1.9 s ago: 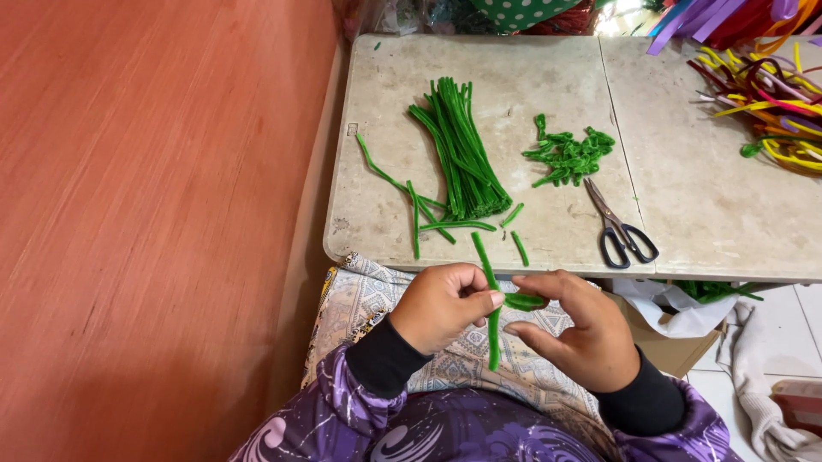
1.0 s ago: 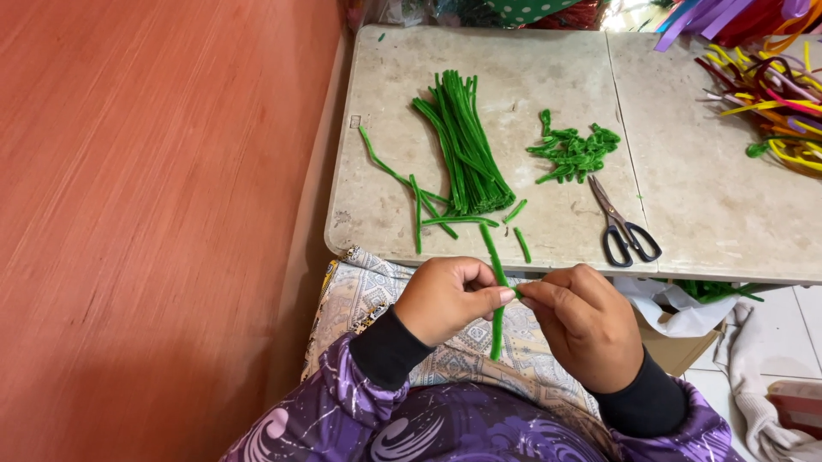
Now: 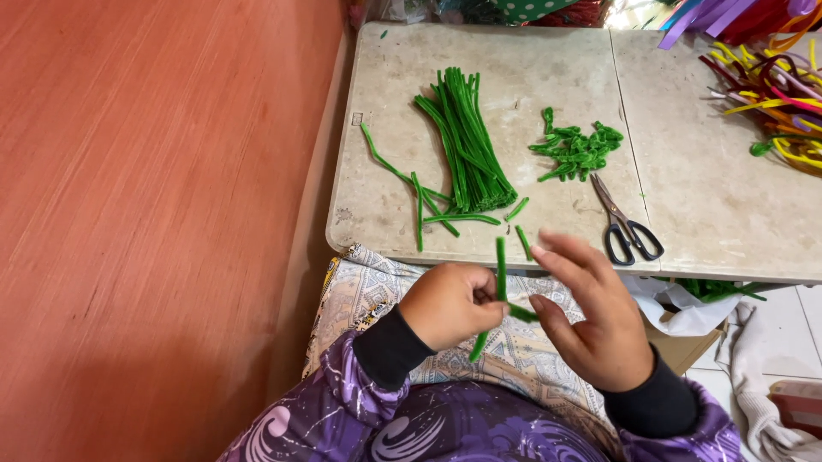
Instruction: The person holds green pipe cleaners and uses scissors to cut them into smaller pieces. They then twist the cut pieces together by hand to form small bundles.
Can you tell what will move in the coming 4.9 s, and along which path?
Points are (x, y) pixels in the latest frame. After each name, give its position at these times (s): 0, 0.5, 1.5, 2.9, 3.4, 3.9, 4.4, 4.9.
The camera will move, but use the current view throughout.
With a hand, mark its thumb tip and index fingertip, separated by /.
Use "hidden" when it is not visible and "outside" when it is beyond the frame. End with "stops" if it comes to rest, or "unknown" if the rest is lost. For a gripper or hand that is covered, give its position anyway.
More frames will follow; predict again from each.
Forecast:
green pipe cleaner leaf: (509, 308) (513, 308) (517, 294) (517, 286) (513, 290) (520, 289) (521, 284) (525, 295)
left hand: (505, 308)/(496, 312) (500, 310)/(499, 313) (512, 291)/(512, 291) (509, 273)/(506, 273) (498, 253)/(504, 252) (512, 294)/(498, 300) (503, 287)/(501, 296) (510, 301)/(506, 310)
right hand: (537, 297)/(536, 252) (531, 302)/(528, 295) (525, 305)/(514, 307) (519, 297)/(516, 279) (529, 300)/(524, 296) (525, 298)/(525, 290) (525, 288)/(520, 278) (534, 291)/(531, 287)

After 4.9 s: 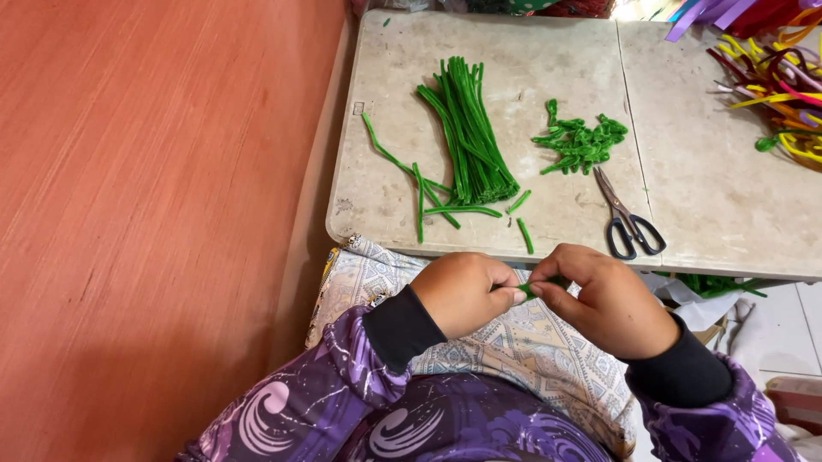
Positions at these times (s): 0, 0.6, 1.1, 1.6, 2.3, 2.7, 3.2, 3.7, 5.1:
green pipe cleaner leaf: (528, 289) (519, 276) (545, 265) (545, 300) (558, 315) (557, 305) (549, 365) (547, 342) (555, 339)
left hand: (512, 294)/(508, 303) (508, 279)/(507, 280) (526, 277)/(533, 267) (536, 300)/(546, 305) (539, 302)/(527, 314) (535, 309)/(525, 323) (535, 352)/(530, 364) (520, 336)/(510, 344) (554, 333)/(552, 350)
right hand: (537, 285)/(534, 280) (539, 266)/(540, 279) (548, 281)/(551, 279) (562, 300)/(553, 300) (553, 318)/(556, 309) (549, 325)/(546, 313) (558, 373)/(547, 348) (545, 346)/(542, 339) (571, 341)/(562, 334)

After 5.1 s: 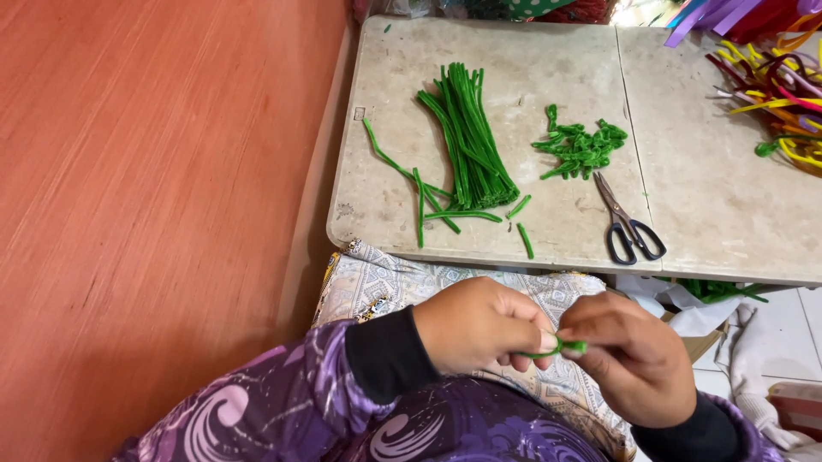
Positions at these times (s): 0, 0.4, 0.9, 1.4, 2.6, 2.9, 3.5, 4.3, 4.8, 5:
green pipe cleaner leaf: (555, 346) (556, 303) (535, 297) (523, 291) (545, 275) (540, 289) (535, 272) (535, 267) (555, 208) (551, 195)
left hand: (554, 340)/(553, 357) (519, 266)/(538, 291) (552, 301)/(549, 294) (547, 301)/(543, 302) (529, 261)/(539, 250) (547, 275)/(539, 270) (546, 277)/(541, 269) (549, 281)/(541, 259) (492, 286)/(461, 212) (450, 310)/(437, 256)
right hand: (571, 348)/(562, 341) (581, 320)/(585, 315) (578, 298)/(552, 307) (550, 320)/(554, 318) (557, 299)/(554, 294) (547, 301)/(545, 299) (545, 296)/(543, 294) (542, 294)/(539, 295) (556, 224)/(557, 223) (553, 209)/(554, 205)

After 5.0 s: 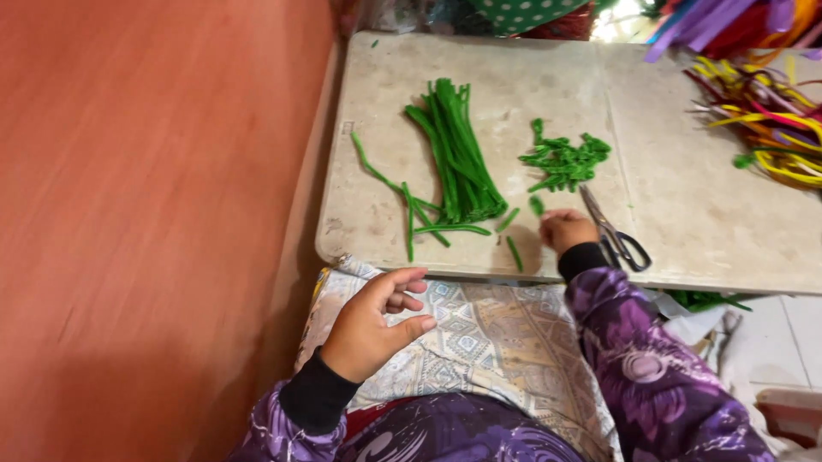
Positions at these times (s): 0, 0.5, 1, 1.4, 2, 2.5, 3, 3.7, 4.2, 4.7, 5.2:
green pipe cleaner leaf: (537, 207) (533, 178) stops
short green pipe cleaner piece: (514, 253) (498, 240) (442, 234) (484, 288) (510, 301) (561, 288) (555, 333) (526, 330) (517, 327) (505, 321) (500, 315)
medium green pipe cleaner piece: (452, 227) (452, 227) (449, 228) (455, 238) (457, 198) (515, 266) (516, 303) (497, 295) (503, 297) (499, 301) (499, 304)
left hand: (434, 326)/(421, 272) (407, 317)/(399, 278) (414, 236)/(419, 226) (430, 236)/(438, 235) (435, 224)/(436, 219) (506, 302)/(503, 292) (505, 336)/(502, 325) (492, 307)/(490, 298) (497, 309)/(494, 298) (495, 308)/(494, 299) (495, 313)/(497, 305)
right hand: (539, 220)/(540, 216) (523, 250)/(525, 253) (494, 257)/(497, 251) (513, 316)/(514, 311) (515, 319)/(510, 311) (540, 304)/(541, 278) (516, 314)/(507, 294) (510, 314)/(511, 298) (513, 310)/(510, 302) (508, 316)/(507, 308) (511, 309)/(510, 302)

